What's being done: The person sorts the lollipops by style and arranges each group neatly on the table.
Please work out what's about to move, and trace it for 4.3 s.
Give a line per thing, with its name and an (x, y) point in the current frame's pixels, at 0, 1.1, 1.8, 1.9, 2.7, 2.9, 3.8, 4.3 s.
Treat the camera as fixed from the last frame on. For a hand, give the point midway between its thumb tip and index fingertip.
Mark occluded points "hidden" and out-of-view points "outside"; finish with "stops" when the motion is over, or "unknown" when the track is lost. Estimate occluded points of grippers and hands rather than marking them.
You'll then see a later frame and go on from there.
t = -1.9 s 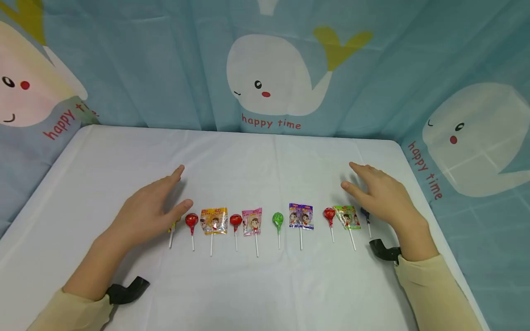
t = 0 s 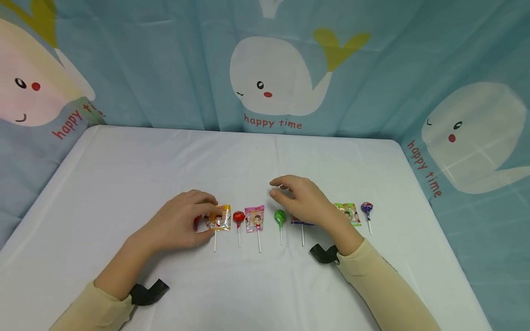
flat lollipop in orange wrapper: (218, 220) (219, 216) (217, 204) (217, 202) (214, 185) (219, 181) (225, 179) (225, 180)
left hand: (210, 226) (211, 221) (208, 209) (208, 206) (206, 188) (210, 184) (217, 182) (217, 190)
right hand: (265, 190) (264, 198) (263, 200) stops

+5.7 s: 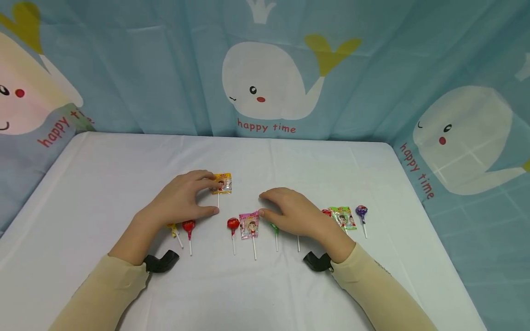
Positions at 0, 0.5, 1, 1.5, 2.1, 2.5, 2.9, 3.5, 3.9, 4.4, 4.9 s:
right hand: (255, 207) (254, 207) (248, 216) (245, 228) stops

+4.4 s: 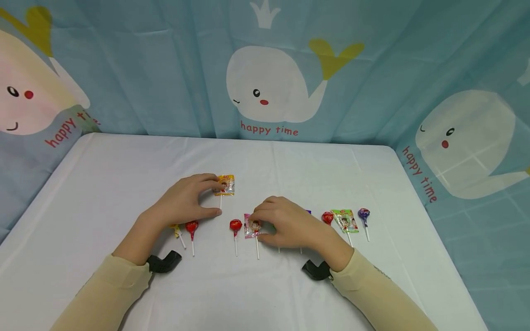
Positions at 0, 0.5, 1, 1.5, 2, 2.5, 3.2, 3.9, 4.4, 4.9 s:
flat lollipop in pink wrapper: (254, 227) (255, 226) (258, 221) (261, 214) (260, 209) (258, 204) (254, 194) (248, 187) (243, 184) (240, 185)
right hand: (248, 231) (248, 230) (252, 224) (256, 218) (255, 213) (253, 207) (249, 196) (241, 188) (237, 185) (234, 186)

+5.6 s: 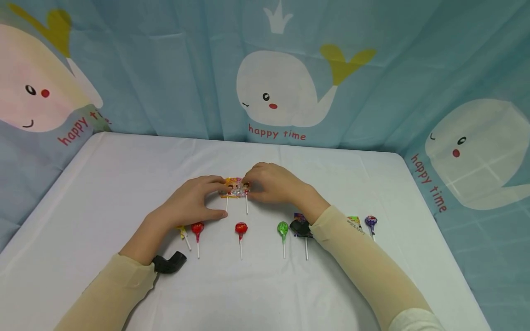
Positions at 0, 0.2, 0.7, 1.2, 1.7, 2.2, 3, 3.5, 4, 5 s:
right hand: (239, 191) (239, 192) (239, 194) (238, 194) (238, 193) (239, 193) (240, 195) (243, 194) (248, 194) (256, 198)

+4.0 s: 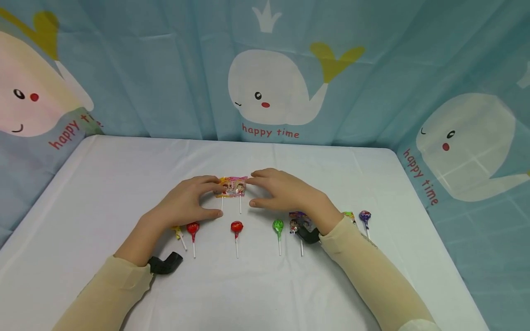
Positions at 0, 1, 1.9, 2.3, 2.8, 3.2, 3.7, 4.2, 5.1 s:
right hand: (242, 193) (250, 197) (259, 203) (263, 205) (271, 209) (277, 214) (285, 218) (293, 223) (296, 224)

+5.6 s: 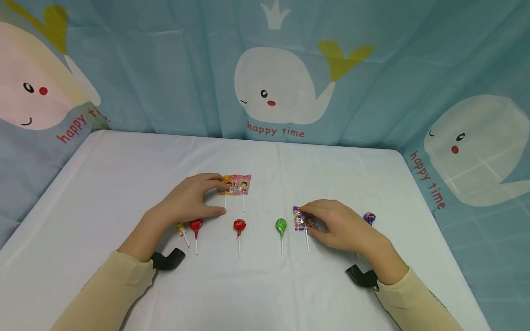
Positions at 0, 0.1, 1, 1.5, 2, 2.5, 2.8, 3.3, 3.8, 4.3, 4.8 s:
flat lollipop in purple wrapper: (305, 220) (304, 220) (305, 218) (306, 219) (305, 220) (306, 220) (305, 219) (304, 217) (302, 216) (301, 210) (296, 206)
right hand: (300, 223) (300, 223) (300, 222) (299, 221) (299, 221) (299, 222) (298, 221) (298, 219) (296, 217) (295, 212) (290, 207)

